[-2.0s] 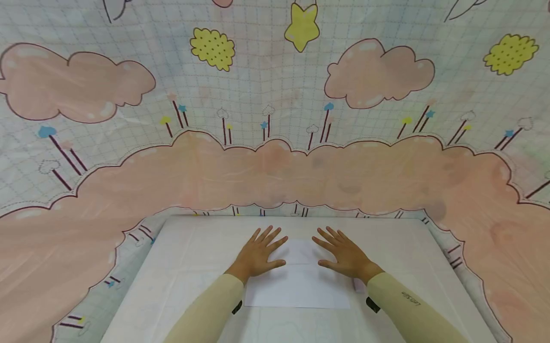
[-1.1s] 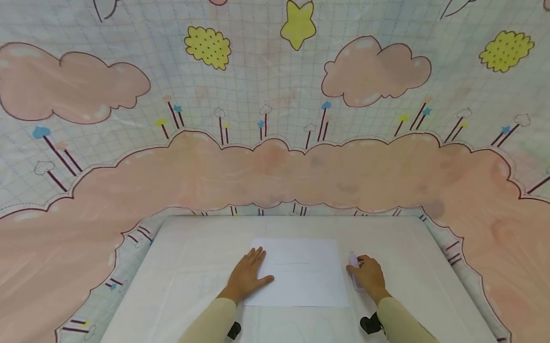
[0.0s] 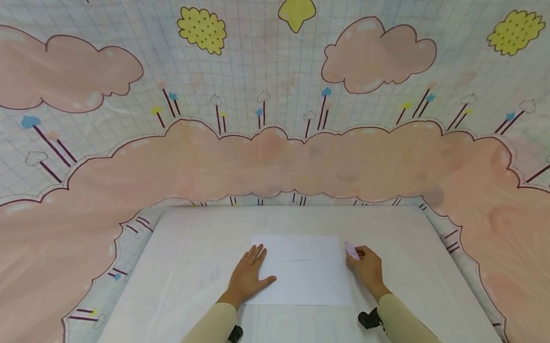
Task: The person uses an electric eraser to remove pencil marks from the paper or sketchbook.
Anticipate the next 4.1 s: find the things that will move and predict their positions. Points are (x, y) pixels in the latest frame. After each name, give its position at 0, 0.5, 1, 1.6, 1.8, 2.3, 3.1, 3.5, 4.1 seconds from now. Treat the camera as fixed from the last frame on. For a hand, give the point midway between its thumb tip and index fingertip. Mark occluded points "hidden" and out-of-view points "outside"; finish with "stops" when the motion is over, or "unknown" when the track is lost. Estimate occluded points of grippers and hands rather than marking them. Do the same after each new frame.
light purple electric eraser: (352, 252) (342, 254) (330, 256) (327, 260) stops
right hand: (345, 254) (333, 254) (319, 255) (318, 258) (318, 260) stops

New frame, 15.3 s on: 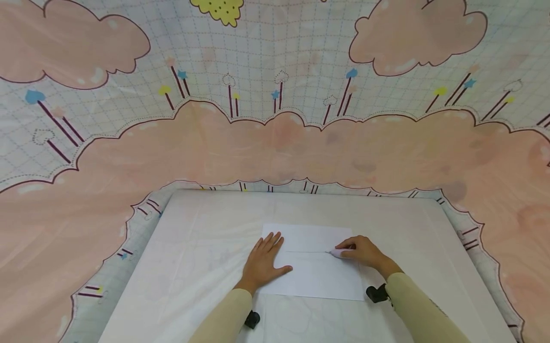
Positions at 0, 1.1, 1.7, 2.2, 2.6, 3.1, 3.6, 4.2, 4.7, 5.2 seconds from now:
light purple electric eraser: (341, 252) (336, 255) (336, 253) (331, 253) (339, 253) (335, 253) (336, 251) (331, 251) stops

